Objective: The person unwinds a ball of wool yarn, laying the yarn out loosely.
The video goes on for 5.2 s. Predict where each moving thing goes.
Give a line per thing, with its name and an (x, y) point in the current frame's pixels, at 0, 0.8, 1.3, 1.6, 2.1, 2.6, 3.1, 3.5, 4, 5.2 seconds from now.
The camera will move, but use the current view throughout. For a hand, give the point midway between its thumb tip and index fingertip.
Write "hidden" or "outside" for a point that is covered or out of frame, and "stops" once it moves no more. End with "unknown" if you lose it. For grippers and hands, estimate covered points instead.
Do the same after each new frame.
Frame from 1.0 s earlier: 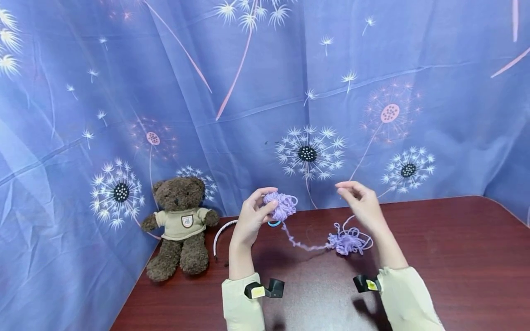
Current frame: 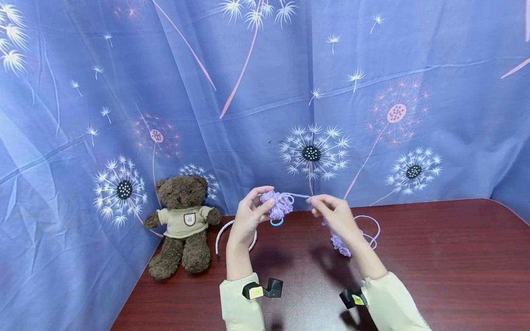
ball of purple yarn: (278, 204) (272, 205) (271, 204) (278, 205) (286, 205) (292, 208) (300, 220) (294, 217) (282, 209) (270, 205)
left hand: (276, 196) (270, 196) (270, 195) (276, 196) (285, 196) (290, 199) (304, 210) (297, 204) (282, 201) (268, 197)
right hand: (312, 201) (393, 176) (403, 179) (375, 185) (308, 208) (299, 220) (320, 199) (331, 189) (370, 181) (402, 179)

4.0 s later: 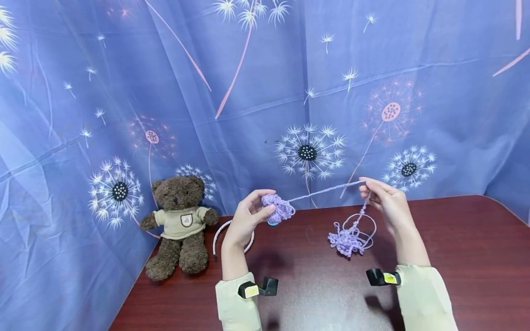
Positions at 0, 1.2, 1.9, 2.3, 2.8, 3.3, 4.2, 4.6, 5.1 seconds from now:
ball of purple yarn: (278, 209) (266, 205) (284, 207) (286, 207) (279, 205) (277, 204) (275, 205) (282, 205) (282, 206)
left hand: (278, 201) (265, 197) (283, 198) (286, 198) (278, 197) (276, 197) (274, 197) (280, 197) (280, 197)
right hand: (366, 180) (397, 177) (331, 190) (298, 212) (324, 198) (372, 183) (380, 183) (331, 197) (297, 218)

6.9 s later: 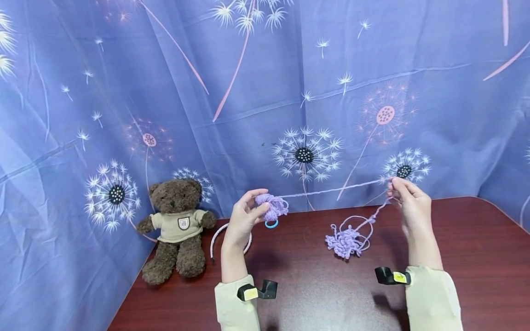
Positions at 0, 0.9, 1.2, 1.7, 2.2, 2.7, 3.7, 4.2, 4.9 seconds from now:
ball of purple yarn: (272, 206) (267, 207) (265, 206) (264, 206) (260, 206) (265, 206) (274, 208) (280, 208) (290, 215)
left hand: (271, 199) (264, 199) (263, 198) (260, 198) (258, 198) (262, 198) (272, 200) (280, 200) (291, 207)
right hand: (394, 179) (421, 180) (425, 181) (433, 181) (440, 182) (420, 182) (377, 185) (303, 209) (309, 215)

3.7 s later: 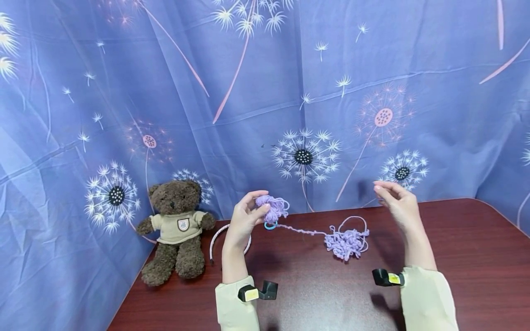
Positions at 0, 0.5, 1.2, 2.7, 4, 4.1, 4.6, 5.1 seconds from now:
ball of purple yarn: (273, 209) (279, 209) (289, 216) (278, 219) (272, 215) (274, 215) (280, 215) (275, 211)
left hand: (272, 201) (279, 201) (291, 208) (282, 209) (273, 206) (274, 205) (282, 204) (275, 199)
right hand: (375, 186) (302, 210) (308, 216) (392, 182) (394, 184) (383, 185) (335, 191) (285, 224)

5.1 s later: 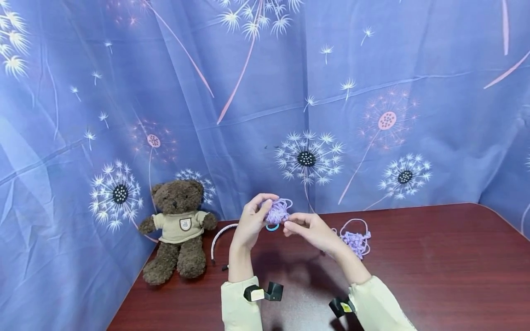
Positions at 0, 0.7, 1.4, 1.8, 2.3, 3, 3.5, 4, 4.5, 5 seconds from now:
ball of purple yarn: (277, 211) (278, 209) (267, 206) (265, 209) (265, 207) (267, 209) (272, 210) (274, 209) (275, 213) (275, 215)
left hand: (278, 200) (285, 204) (272, 201) (268, 203) (267, 201) (270, 203) (273, 203) (276, 203) (277, 204) (276, 208)
right hand: (288, 225) (301, 213) (347, 191) (371, 187) (397, 185) (389, 188) (358, 192) (291, 219) (288, 224) (316, 200)

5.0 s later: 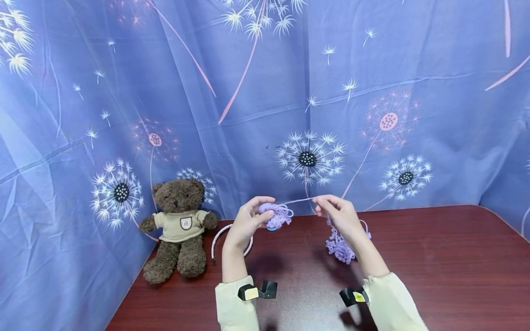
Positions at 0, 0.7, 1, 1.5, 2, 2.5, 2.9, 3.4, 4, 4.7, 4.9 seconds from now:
ball of purple yarn: (276, 215) (275, 215) (268, 210) (265, 210) (268, 212) (267, 214) (268, 212) (332, 256) (332, 256) (325, 251) (315, 243)
left hand: (277, 208) (274, 208) (269, 204) (266, 204) (267, 203) (266, 203) (265, 200) (273, 202) (328, 238) (329, 249) (319, 238)
right hand: (317, 200) (333, 193) (339, 192) (373, 187) (399, 185) (413, 186) (416, 186) (394, 190) (396, 192) (403, 191) (408, 190)

